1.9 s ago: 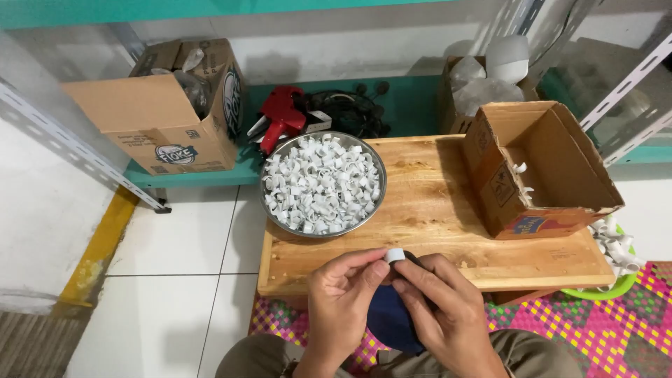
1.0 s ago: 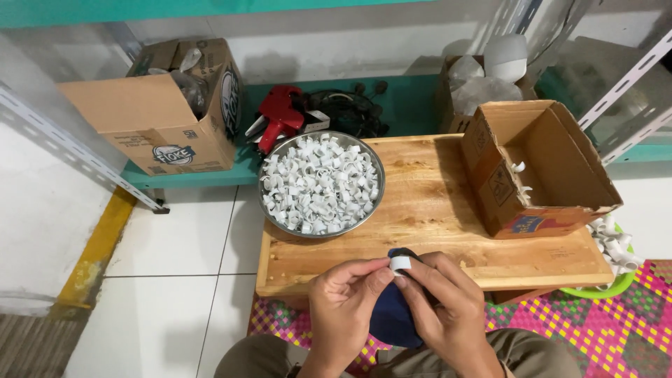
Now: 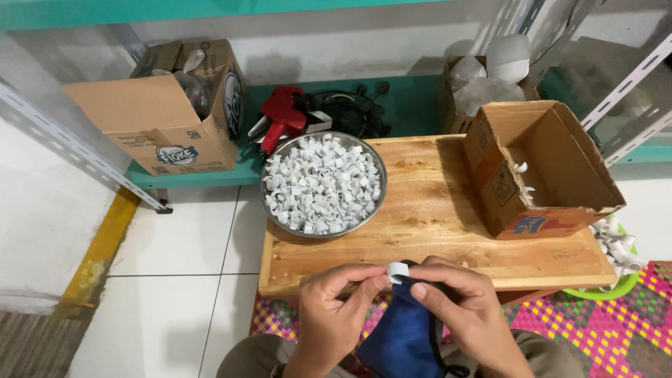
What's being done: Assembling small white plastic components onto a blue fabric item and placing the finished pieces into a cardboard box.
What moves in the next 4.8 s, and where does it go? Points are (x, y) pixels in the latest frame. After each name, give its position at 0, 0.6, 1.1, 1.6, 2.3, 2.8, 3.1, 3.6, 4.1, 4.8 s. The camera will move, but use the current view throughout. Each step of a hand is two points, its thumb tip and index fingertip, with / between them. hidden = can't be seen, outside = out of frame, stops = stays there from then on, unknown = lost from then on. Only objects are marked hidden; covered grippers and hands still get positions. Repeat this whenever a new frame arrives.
blue fabric mask with black trim: (404, 334) (402, 320) (400, 322) (408, 315) (446, 295) (512, 262) (509, 269) (473, 268) (420, 283) (396, 292)
small white plastic clip: (398, 271) (402, 276) (397, 273) (398, 274) (472, 226) (535, 160) hidden hidden hidden hidden
small white plastic clip: hidden hidden hidden hidden hidden hidden hidden hidden (343, 210) (376, 244)
left hand: (382, 281)/(383, 272) (390, 285)/(385, 250) (398, 291)/(396, 268) (399, 296)/(399, 266) (473, 240)/(466, 223) (551, 176)/(536, 165) (554, 181)/(551, 170) (371, 197)/(373, 194) (344, 216)/(344, 207) (367, 252)/(373, 235)
right hand: (415, 293)/(402, 282) (411, 294)/(410, 280) (406, 299)/(402, 288) (409, 301)/(411, 290) (487, 249)/(493, 236) (560, 191)/(564, 188) (563, 193)/(568, 188) (488, 211)/(491, 202) (406, 231)/(407, 223) (404, 256)/(402, 241)

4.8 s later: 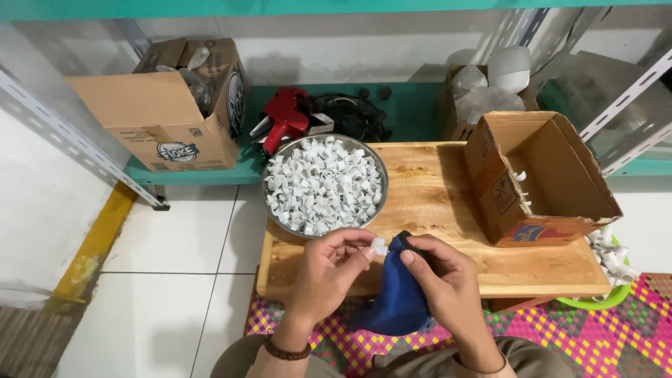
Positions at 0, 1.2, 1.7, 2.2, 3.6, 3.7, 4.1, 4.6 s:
blue fabric mask with black trim: (397, 295) (399, 317) (399, 312) (393, 312) (394, 314) (396, 317) (392, 321) (403, 317)
small white plastic clip: (379, 247) (398, 271) (388, 263) (389, 265) (387, 277) (387, 277) (390, 282) (397, 274)
left hand: (370, 255)/(376, 238) (390, 276)/(394, 257) (383, 272)/(382, 256) (385, 272)/(385, 260) (386, 287)/(387, 276) (382, 287)/(383, 274) (386, 291)/(388, 276) (396, 294)/(399, 264)
right hand: (406, 260)/(404, 245) (411, 288)/(408, 279) (412, 301)/(408, 278) (408, 304)/(405, 282) (409, 306)/(398, 287) (417, 309)/(402, 293) (405, 315)/(404, 291) (406, 303)/(410, 278)

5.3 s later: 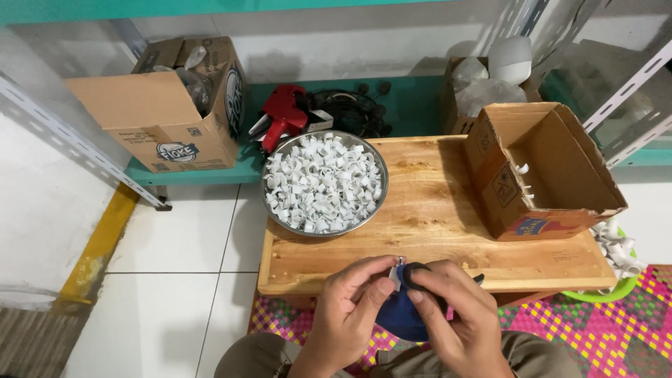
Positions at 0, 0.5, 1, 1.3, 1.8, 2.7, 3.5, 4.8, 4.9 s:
left hand: (391, 285)/(397, 263) (400, 291)/(403, 257) (398, 291)/(397, 266) (395, 291)/(396, 268) (386, 283)/(394, 266) (395, 288)/(400, 274) (394, 284)/(399, 264) (392, 298)/(391, 257) (392, 298)/(392, 258)
right hand: (411, 299)/(410, 283) (416, 286)/(421, 273) (414, 294)/(416, 278) (414, 297)/(415, 282) (427, 299)/(414, 284) (414, 297)/(415, 292) (408, 298)/(416, 284) (420, 295)/(408, 280) (411, 303)/(402, 284)

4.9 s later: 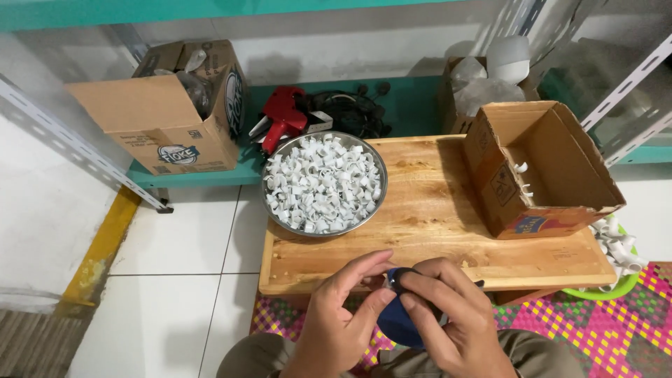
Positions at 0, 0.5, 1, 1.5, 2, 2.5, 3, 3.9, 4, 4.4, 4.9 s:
small white plastic clip: (387, 282) (383, 275) (386, 279) (389, 279) (383, 269) (390, 268) (391, 267) (392, 266) stops
left hand: (390, 298)/(390, 257) (383, 287)/(386, 263) (391, 294)/(386, 276) (393, 296)/(389, 277) (379, 286)/(378, 267) (390, 285)/(391, 267) (390, 283)/(390, 264) (390, 282)/(390, 262) (389, 281)/(389, 263) (393, 283)/(395, 265) (394, 284)/(395, 261)
right hand: (409, 302)/(400, 284) (397, 292)/(401, 271) (406, 290)/(404, 273) (407, 289)/(405, 271) (410, 288)/(417, 274) (405, 296)/(407, 275) (406, 293)/(401, 274) (409, 304)/(392, 274) (407, 297)/(397, 278) (396, 300)/(397, 282) (399, 291)/(401, 277)

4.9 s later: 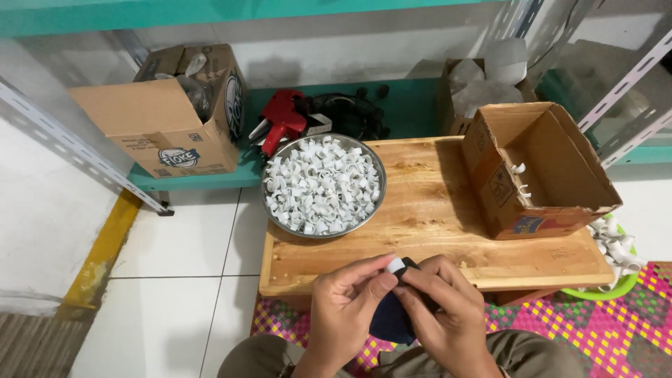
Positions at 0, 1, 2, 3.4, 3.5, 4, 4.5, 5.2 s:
blue fabric mask with black trim: (392, 314) (387, 308) (385, 310) (398, 307) (399, 309) (430, 294) (493, 277) (489, 276)
small white plastic clip: (395, 266) (384, 262) (389, 260) (396, 270) (393, 266) (437, 225) (542, 187) hidden
left hand: (392, 283)/(393, 261) (388, 275)/(392, 256) (392, 272)/(393, 255) (394, 277)/(393, 264) (391, 275)/(392, 264) (439, 245)/(441, 234) (538, 194)/(537, 191) (522, 202)/(526, 188)
right hand: (398, 290)/(399, 276) (396, 296)/(393, 269) (389, 278)/(394, 264) (407, 272)/(401, 264) (409, 274)/(408, 265) (448, 258)/(453, 244) (547, 208)/(552, 201) (537, 199)/(541, 192)

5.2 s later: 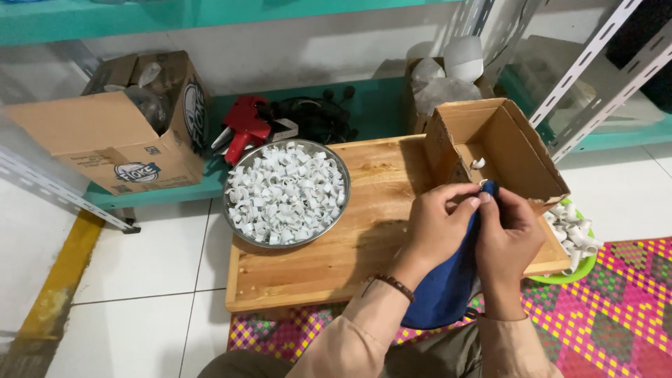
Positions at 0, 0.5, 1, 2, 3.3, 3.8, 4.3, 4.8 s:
blue fabric mask with black trim: (449, 277) (390, 290) (364, 293) (352, 297) (331, 306) stops
small white plastic clip: hidden hidden (314, 225) (328, 233) (318, 257) stops
left hand: (473, 204)/(477, 189) (339, 223)/(339, 216) (323, 224)/(316, 226) (313, 236)/(324, 226) (320, 267)/(324, 247) stops
right hand: (488, 199)/(492, 192) (378, 230)/(378, 220) (345, 238)/(346, 228) (346, 240)/(342, 231) (341, 271)/(333, 255) stops

